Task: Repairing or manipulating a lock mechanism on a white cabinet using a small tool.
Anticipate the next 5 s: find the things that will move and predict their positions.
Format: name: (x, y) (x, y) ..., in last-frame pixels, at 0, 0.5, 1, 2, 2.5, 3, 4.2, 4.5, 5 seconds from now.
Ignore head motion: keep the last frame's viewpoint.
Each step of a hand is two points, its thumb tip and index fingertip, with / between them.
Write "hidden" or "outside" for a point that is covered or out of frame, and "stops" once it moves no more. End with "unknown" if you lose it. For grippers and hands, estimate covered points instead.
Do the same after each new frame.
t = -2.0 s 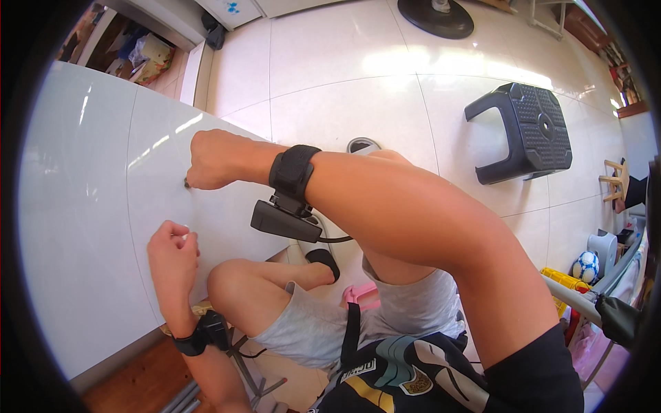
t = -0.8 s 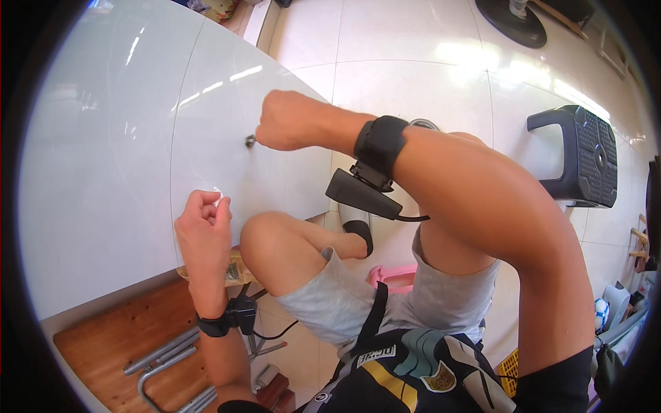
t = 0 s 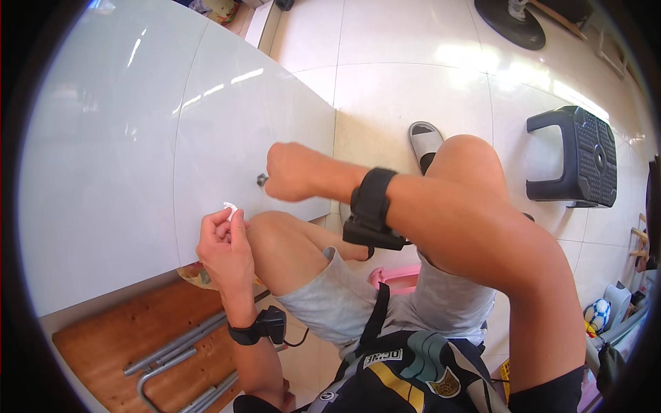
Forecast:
small metal ratchet wrench: (263, 180) (245, 184) (254, 205) (244, 222) (235, 157) (228, 80) (255, 198) (267, 203) (267, 220)
small white crumpled piece: (230, 210) (224, 230) (226, 244) (228, 237) hidden hidden (279, 240) (278, 240) (281, 246)
left hand: (236, 213)/(231, 213) (229, 233)/(224, 232) (231, 247)/(226, 247) (233, 240)/(229, 239) (269, 197)/(264, 201) (265, 86)/(259, 87) (282, 244)/(278, 247) (284, 243)/(278, 244) (287, 249)/(283, 251)
right hand: (276, 174)/(283, 180) (275, 180)/(277, 187) (278, 201)/(279, 206) (270, 239)/(274, 224) (276, 189)/(278, 183) (259, 118)/(268, 106) (284, 229)/(285, 220) (291, 225)/(295, 214) (290, 226)/(295, 221)

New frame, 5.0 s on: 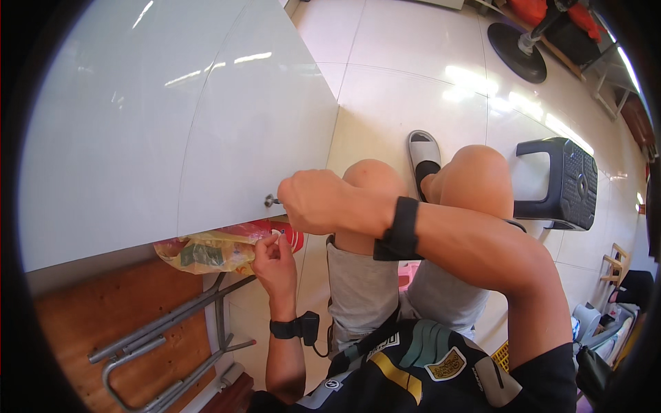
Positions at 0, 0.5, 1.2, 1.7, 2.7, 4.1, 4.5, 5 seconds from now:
small metal ratchet wrench: (274, 200) (271, 169) (295, 92) (356, 44) (312, 53) (282, 73) (259, 80) (261, 61)
left hand: (282, 237)/(276, 238) (283, 231)/(278, 231) (289, 133)/(287, 132) (305, 68)/(304, 72) (298, 77)/(290, 76) (290, 123)/(280, 125) (291, 125)/(286, 125) (319, 109)/(307, 94)
right hand: (299, 209)/(303, 206) (296, 170)/(301, 172) (311, 103)/(315, 102) (366, 61)/(368, 65) (328, 67)/(327, 66) (294, 106)/(301, 105) (288, 122)/(289, 120) (292, 112)/(290, 96)

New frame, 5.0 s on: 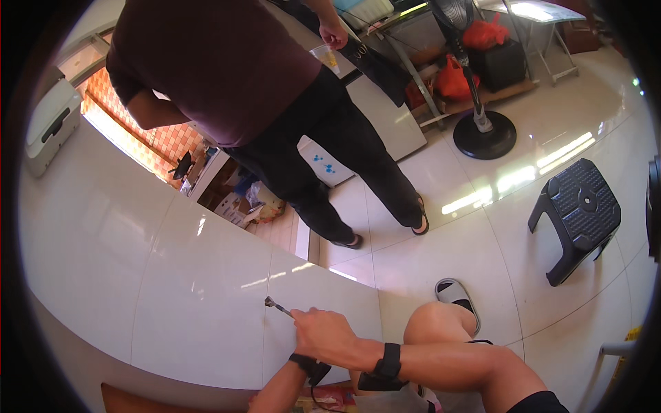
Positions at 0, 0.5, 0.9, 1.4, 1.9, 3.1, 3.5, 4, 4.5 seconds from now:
small metal ratchet wrench: (279, 307) (275, 312) (286, 317) (278, 335) (285, 299) (285, 340) (284, 330) (281, 338) (287, 318)
small white crumpled piece: hidden hidden hidden hidden (327, 387) (287, 377) (293, 367) (287, 362) (287, 360)
left hand: (332, 314)/(323, 306) (340, 329)/(331, 323) (311, 343)/(304, 342) (330, 380)/(322, 381) (332, 391)/(327, 393) (293, 378)/(291, 379) (301, 367)/(298, 371) (298, 364)/(294, 365) (297, 360)/(295, 363)
right hand: (302, 328)/(301, 319) (300, 329)/(300, 323) (305, 339)/(308, 330) (303, 365)/(297, 353) (306, 327)/(304, 311) (302, 373)/(303, 363) (300, 361)/(300, 346) (298, 369)/(300, 359) (304, 354)/(307, 343)

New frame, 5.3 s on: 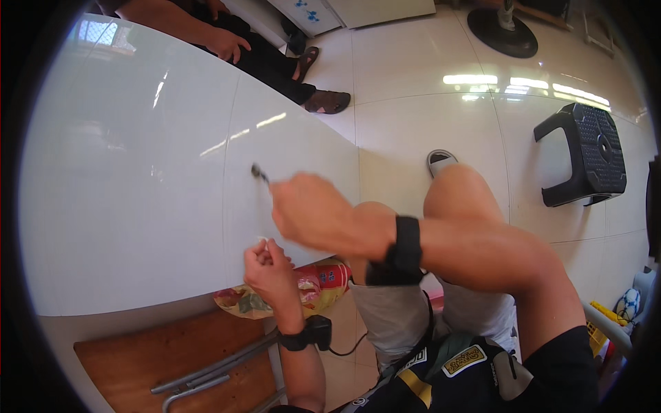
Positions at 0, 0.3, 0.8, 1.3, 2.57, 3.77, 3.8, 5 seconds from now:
small metal ratchet wrench: (263, 177) (261, 145) (289, 110) (292, 94) (261, 209) (239, 246) (239, 256) (250, 252)
small white crumpled piece: (262, 241) (252, 205) hidden hidden hidden (278, 263) (280, 266) (256, 254)
left hand: (273, 241)/(275, 246) (261, 205)/(258, 208) (260, 123)/(255, 125) (312, 144)/(312, 143) (290, 257)/(281, 258) (284, 259)/(274, 259) (286, 258)/(276, 257) (265, 254)/(268, 263)
right hand: (282, 213)/(286, 204) (277, 178)/(288, 183) (300, 124)/(306, 123) (303, 108)/(307, 110) (286, 263)/(288, 249) (282, 288)/(261, 252) (283, 301)/(256, 265) (285, 287)/(286, 277)

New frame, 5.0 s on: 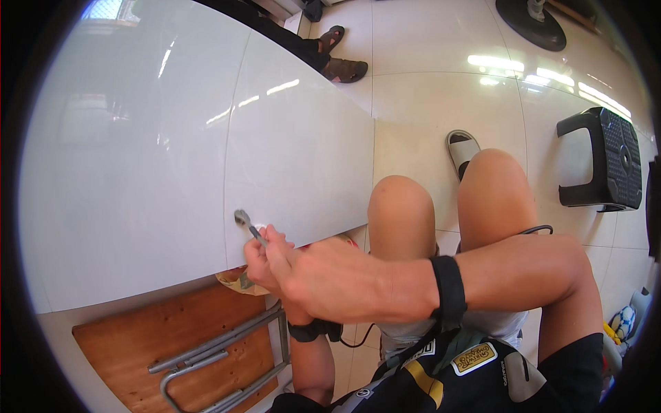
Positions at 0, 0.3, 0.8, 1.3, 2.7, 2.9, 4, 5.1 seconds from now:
small metal ratchet wrench: (253, 230) (249, 230) (254, 146) (242, 186) (250, 160) (271, 85) (276, 153) (257, 238)
small white crumpled piece: (260, 228) (297, 222) (254, 228) hidden (249, 206) (258, 166) hidden hidden
left hand: (270, 229)/(273, 238) (302, 261)/(272, 232) (265, 228)/(259, 228) (276, 217)/(269, 218) (256, 204)/(254, 207) (264, 169)/(262, 173) (347, 235)/(341, 233) (321, 245)/(316, 250)
right hand: (292, 272)/(294, 261) (306, 262)/(293, 257) (292, 219)/(302, 212) (285, 243)/(282, 213) (280, 200)/(283, 195) (296, 116)/(300, 116) (308, 201)/(303, 185) (317, 286)/(299, 250)

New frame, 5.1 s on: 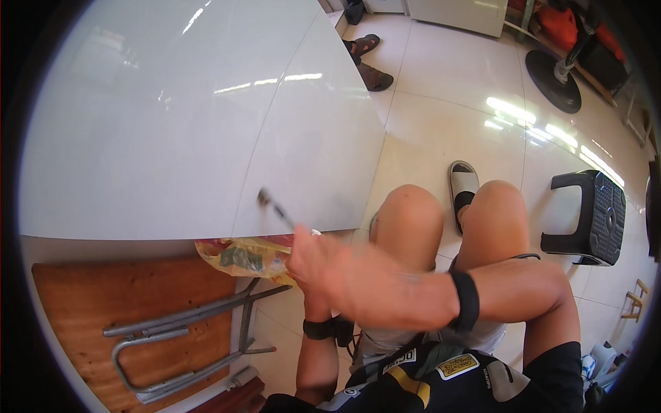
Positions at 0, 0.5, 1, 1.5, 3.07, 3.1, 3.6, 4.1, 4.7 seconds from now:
small metal ratchet wrench: (278, 211) (283, 182) (306, 137) (297, 151) (293, 132) (282, 144) (295, 147) (276, 189) (278, 193)
small white crumpled piece: hidden (285, 212) (311, 211) (283, 186) hidden hidden (315, 237) (307, 236) (298, 234)
left hand: (321, 238)/(315, 241) (296, 212)/(291, 212) (322, 217)/(313, 216) (293, 188)/(289, 192) (327, 228)/(319, 230) (325, 231)/(317, 233) (324, 238)/(313, 243) (320, 239)/(310, 243) (302, 236)/(293, 242)
right hand: (329, 273)/(320, 232) (316, 239)/(323, 215) (333, 209)/(328, 167) (318, 211)/(321, 195) (324, 186)/(330, 177) (319, 194)/(324, 182) (333, 186)/(333, 180) (319, 250)/(317, 216) (319, 271)/(322, 244)

